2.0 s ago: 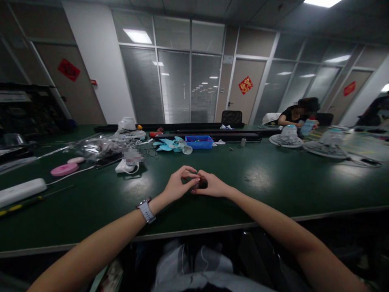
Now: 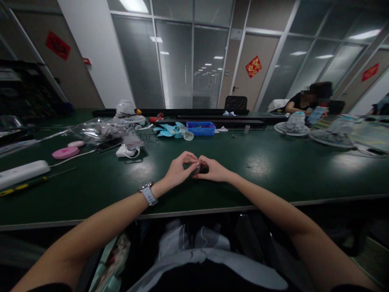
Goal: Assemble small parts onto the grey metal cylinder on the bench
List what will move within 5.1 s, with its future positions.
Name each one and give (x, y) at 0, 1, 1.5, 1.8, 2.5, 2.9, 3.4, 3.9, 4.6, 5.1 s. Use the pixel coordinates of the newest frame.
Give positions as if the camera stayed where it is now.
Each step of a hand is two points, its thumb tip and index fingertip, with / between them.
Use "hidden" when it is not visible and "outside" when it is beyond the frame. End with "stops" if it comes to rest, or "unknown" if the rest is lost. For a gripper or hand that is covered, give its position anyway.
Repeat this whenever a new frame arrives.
left hand: (199, 163)/(196, 160) (199, 164)/(197, 154) (191, 159)/(187, 151) (189, 167)/(186, 157) (196, 162)/(189, 151) (198, 163)/(192, 152) (199, 163)/(195, 156) (193, 158)/(187, 154) (191, 160)/(186, 158) (198, 163)/(195, 160)

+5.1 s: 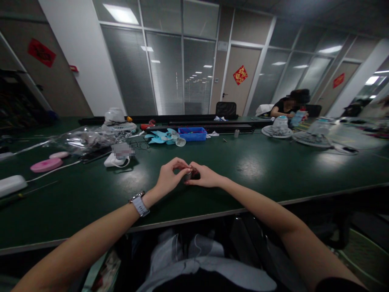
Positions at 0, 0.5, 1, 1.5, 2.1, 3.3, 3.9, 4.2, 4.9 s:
left hand: (190, 169)/(187, 166) (189, 169)/(187, 164) (190, 169)/(187, 166) (188, 167)/(184, 165) (180, 176)/(180, 173) (187, 169)/(187, 168) (189, 169)/(184, 162) (187, 168)/(179, 158) (178, 173)/(178, 166)

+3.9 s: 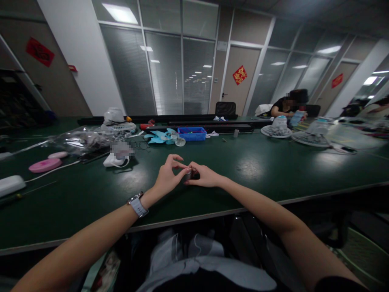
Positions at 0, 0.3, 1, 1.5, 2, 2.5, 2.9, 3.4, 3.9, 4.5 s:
left hand: (188, 169)/(183, 162) (186, 167)/(179, 158) (177, 173)/(177, 166) (180, 166)/(180, 162) (185, 168)/(183, 162) (187, 170)/(185, 163) (189, 171)/(186, 164) (189, 171)/(183, 164) (189, 170)/(182, 164) (178, 173)/(177, 170)

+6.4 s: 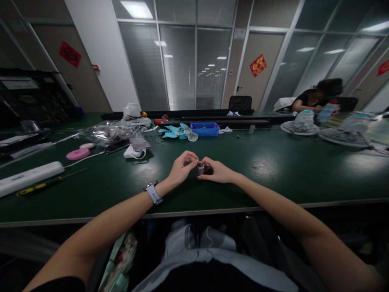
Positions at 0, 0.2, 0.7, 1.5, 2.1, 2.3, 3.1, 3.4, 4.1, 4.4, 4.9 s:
left hand: (198, 161)/(197, 159) (200, 163)/(196, 159) (203, 168)/(199, 160) (203, 167)/(196, 161) (194, 167)/(188, 163) (193, 169)/(191, 162) (200, 161)/(199, 157) (201, 161)/(199, 156) (198, 159)/(201, 155) (203, 162)/(201, 159) (189, 164)/(187, 159)

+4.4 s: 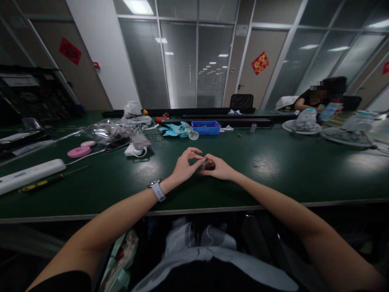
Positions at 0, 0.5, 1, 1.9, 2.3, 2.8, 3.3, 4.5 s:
left hand: (204, 161)/(202, 158) (190, 163)/(188, 157) (197, 157)/(189, 150) (202, 161)/(201, 153) (193, 156)/(189, 153) (194, 165)/(191, 160) (201, 160)/(197, 152) (201, 156)/(195, 153)

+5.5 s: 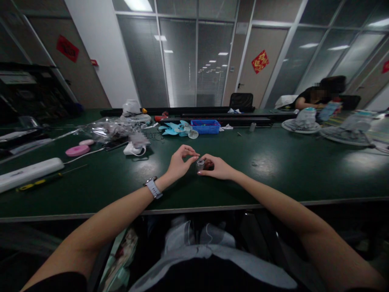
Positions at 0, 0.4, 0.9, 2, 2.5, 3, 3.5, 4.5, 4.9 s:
left hand: (198, 157)/(195, 152) (200, 158)/(196, 156) (202, 160)/(199, 154) (192, 163)/(190, 161) (194, 159)/(192, 156) (200, 159)/(199, 155) (206, 171)/(199, 155) (201, 168)/(196, 153) (203, 168)/(201, 163)
right hand: (200, 175)/(199, 164) (200, 174)/(200, 164) (200, 175)/(199, 165) (200, 175)/(199, 164) (200, 175)/(199, 164) (200, 175)/(199, 163) (203, 162)/(201, 154) (208, 172)/(205, 164) (206, 155)/(207, 148)

